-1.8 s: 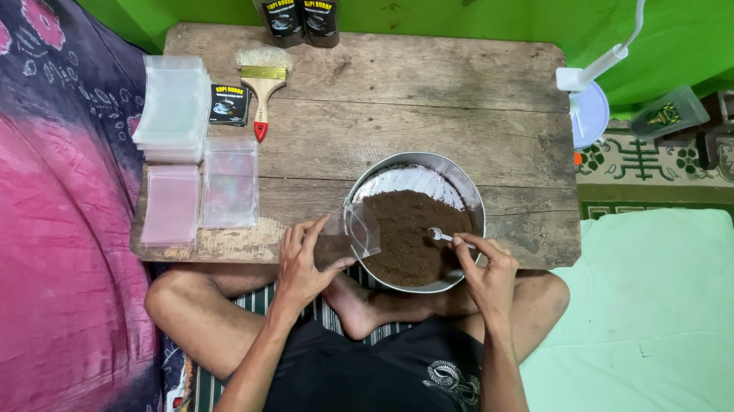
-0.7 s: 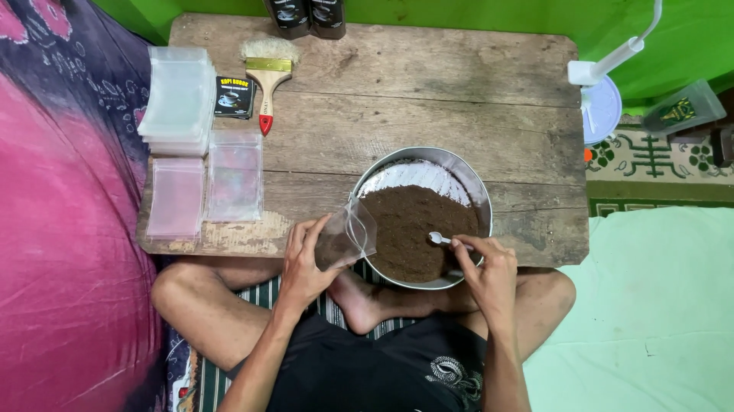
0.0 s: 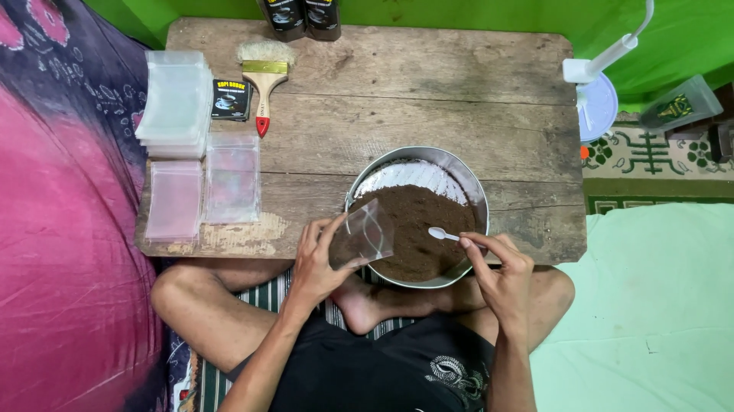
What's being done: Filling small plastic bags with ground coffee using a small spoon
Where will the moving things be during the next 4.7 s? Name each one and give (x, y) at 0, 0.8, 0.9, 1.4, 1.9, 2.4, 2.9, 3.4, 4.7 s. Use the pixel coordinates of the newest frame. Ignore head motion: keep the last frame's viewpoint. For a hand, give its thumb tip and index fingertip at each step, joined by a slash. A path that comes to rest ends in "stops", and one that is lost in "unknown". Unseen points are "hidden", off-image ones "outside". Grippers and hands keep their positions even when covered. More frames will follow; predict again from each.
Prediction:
small white plastic spoon: (447, 236) (450, 232) (427, 243) (430, 240) (443, 239) (456, 238) (418, 219) (438, 245) (461, 236)
clear zip bag with ground coffee: (360, 237) (389, 239) (396, 241) (343, 233) (383, 245) (350, 236) (335, 228) (332, 221) (328, 218)
left hand: (369, 263)/(347, 214) (389, 263)/(375, 210) (396, 265)/(384, 211) (357, 258)/(328, 210) (383, 269)/(367, 218) (361, 260)/(335, 211) (345, 247)/(319, 204) (357, 234)/(315, 197) (349, 225)/(314, 198)
right hand: (465, 243)/(461, 237) (466, 241)/(468, 229) (442, 251)/(440, 242) (440, 246)/(441, 239) (460, 251)/(459, 238) (467, 248)/(469, 240) (426, 226)/(424, 225) (449, 252)/(449, 243) (471, 242)/(473, 234)

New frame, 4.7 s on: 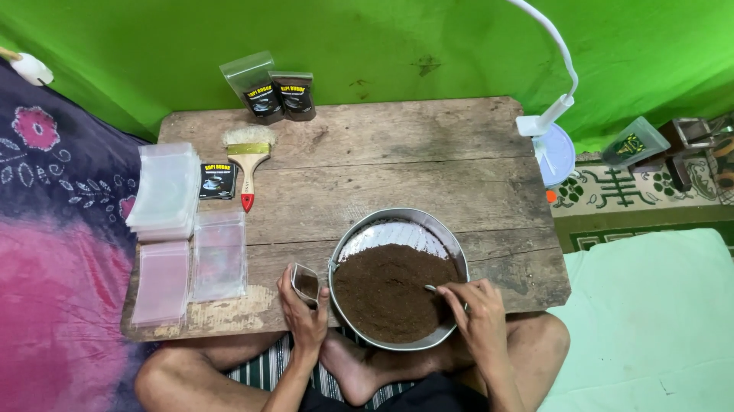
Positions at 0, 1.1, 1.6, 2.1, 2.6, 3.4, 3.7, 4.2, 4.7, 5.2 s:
small white plastic spoon: (432, 288) (406, 300) (407, 296) (396, 298) (414, 283) (402, 309) (408, 296) (415, 291) (406, 301) (424, 302)
clear zip bag with ground coffee: (305, 284) (306, 290) (305, 296) (298, 298) (299, 301) (297, 296) (298, 296) (296, 302) (290, 305) (292, 298)
left hand: (325, 289)/(291, 266) (330, 293)/(294, 268) (328, 294)/(298, 269) (321, 292)/(290, 269) (323, 291)/(294, 270) (317, 293)/(287, 275) stops
right hand: (442, 294)/(443, 285) (408, 300)/(411, 295) (411, 298)/(415, 294) (398, 304)/(400, 298) (419, 286)/(422, 281) (403, 315)/(407, 313) (414, 299)/(419, 295) (424, 297)/(427, 290) (412, 306)/(416, 299) (426, 304)/(433, 301)

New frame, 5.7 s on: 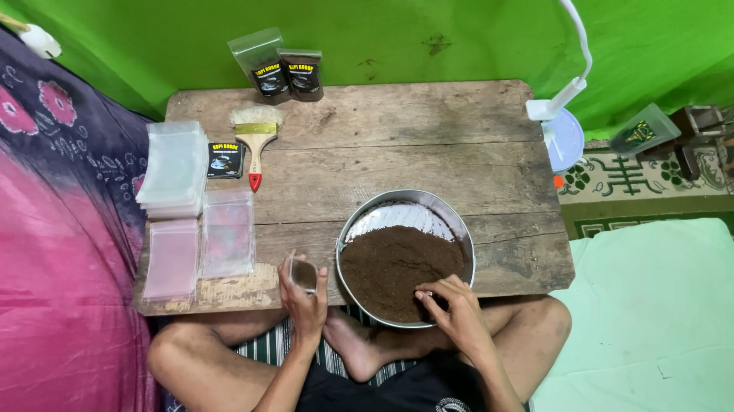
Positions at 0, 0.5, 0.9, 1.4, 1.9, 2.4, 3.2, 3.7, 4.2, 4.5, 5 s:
small white plastic spoon: (425, 294) (406, 305) (411, 293) (390, 299) (380, 305) (388, 289) (427, 292) (430, 300) (399, 300) (444, 284) (419, 289)
clear zip bag with ground coffee: (303, 274) (302, 273) (299, 274) (306, 268) (312, 275) (306, 284) (306, 288) (313, 287) (305, 296) (303, 294) (313, 287)
left hand: (326, 270)/(295, 251) (325, 270)/(292, 252) (324, 269)/(289, 250) (328, 267)/(294, 248) (333, 275)/(300, 256) (332, 273)/(300, 257) (332, 278)/(301, 263) (338, 279)/(306, 265) (333, 279)/(300, 263) (333, 279)/(301, 265) (336, 279)/(305, 265)
right hand: (420, 297)/(420, 288) (412, 309)/(409, 301) (420, 292)/(421, 285) (399, 298)/(400, 289) (386, 305)/(387, 298) (395, 284)/(396, 284) (438, 292)/(437, 292) (438, 299)/(438, 299) (404, 293)/(404, 295) (455, 287)/(452, 286) (428, 296)/(424, 294)

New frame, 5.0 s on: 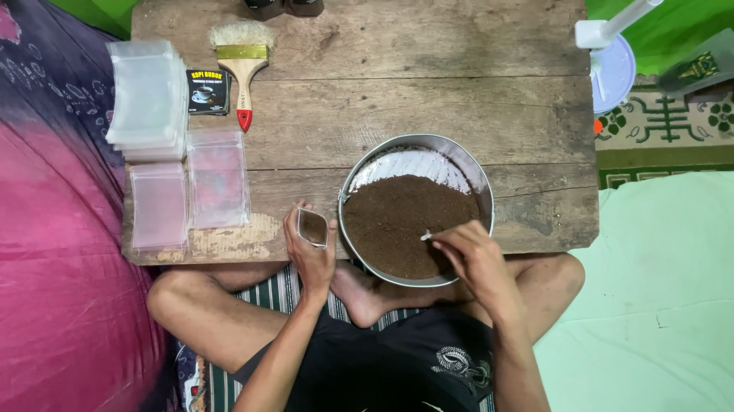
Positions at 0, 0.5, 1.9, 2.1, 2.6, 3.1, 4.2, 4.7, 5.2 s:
small white plastic spoon: (429, 236) (429, 243) (451, 224) (452, 229) (462, 228) stops
clear zip bag with ground coffee: (312, 228) (307, 234) (301, 238) (314, 231) (316, 228) (325, 235) (313, 237) (317, 248) (314, 239)
left hand: (337, 220)/(304, 203) (335, 221)/(300, 203) (330, 226)/(300, 207) (340, 220)/(307, 202) (343, 220)/(300, 203) (351, 249)/(309, 202) (283, 242)/(288, 238) (284, 253)/(284, 239) (274, 236)/(280, 227)
right hand: (438, 244)/(433, 242) (427, 248)/(425, 247) (466, 235)/(452, 226) (459, 238)/(451, 235) (446, 235)/(475, 205) (342, 251)/(338, 233) (340, 229)/(329, 229) (349, 252)/(340, 230) (353, 240)/(338, 224)

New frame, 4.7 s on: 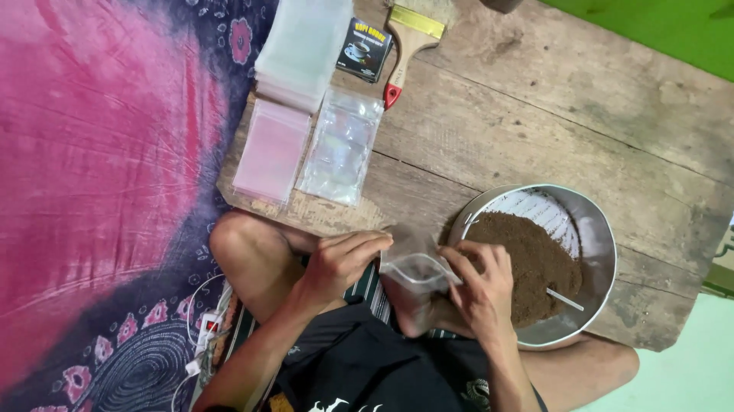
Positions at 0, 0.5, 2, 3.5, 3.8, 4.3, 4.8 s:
clear zip bag with ground coffee: (413, 259) (414, 250) (414, 246) (434, 246) (414, 256) (402, 232) (406, 241)
left hand: (376, 251)/(387, 240) (377, 233)/(391, 228) (369, 228)/(385, 224) (413, 255)/(413, 229) (391, 237)/(404, 225) (384, 240)/(392, 207) (387, 240)/(395, 217)
right hand: (440, 273)/(441, 248) (447, 260)/(440, 239) (442, 254)/(434, 233) (434, 253)/(442, 227) (428, 250)/(423, 229) (417, 252)/(416, 209) (416, 247)/(409, 221)

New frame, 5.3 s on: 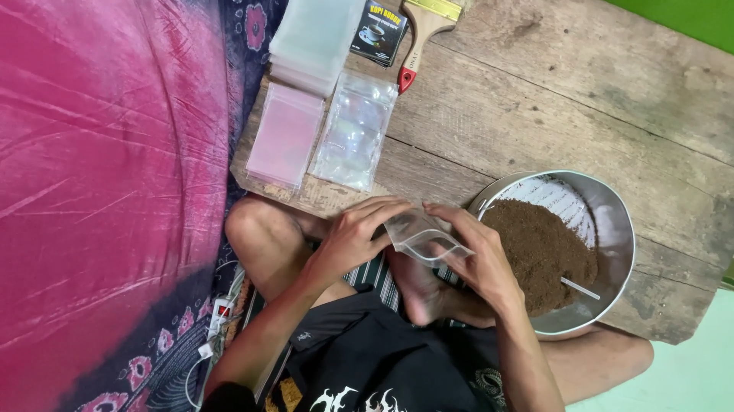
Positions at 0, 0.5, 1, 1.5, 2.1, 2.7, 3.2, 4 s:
clear zip bag with ground coffee: (423, 236) (420, 229) (413, 234) (420, 228) (422, 232) (447, 189) (449, 166) (461, 149)
left hand: (400, 231)/(412, 206) (396, 233)/(409, 203) (401, 230)/(409, 202) (399, 233)/(411, 202) (394, 227)/(408, 207) (402, 167)/(412, 167) (413, 143)/(422, 141) (424, 173)/(410, 144)
right hand: (424, 244)/(426, 211) (418, 246)/(423, 207) (424, 238)/(423, 203) (428, 242)/(424, 212) (435, 238)/(428, 218) (477, 206)/(463, 197) (479, 191)/(472, 179) (496, 181)/(503, 155)

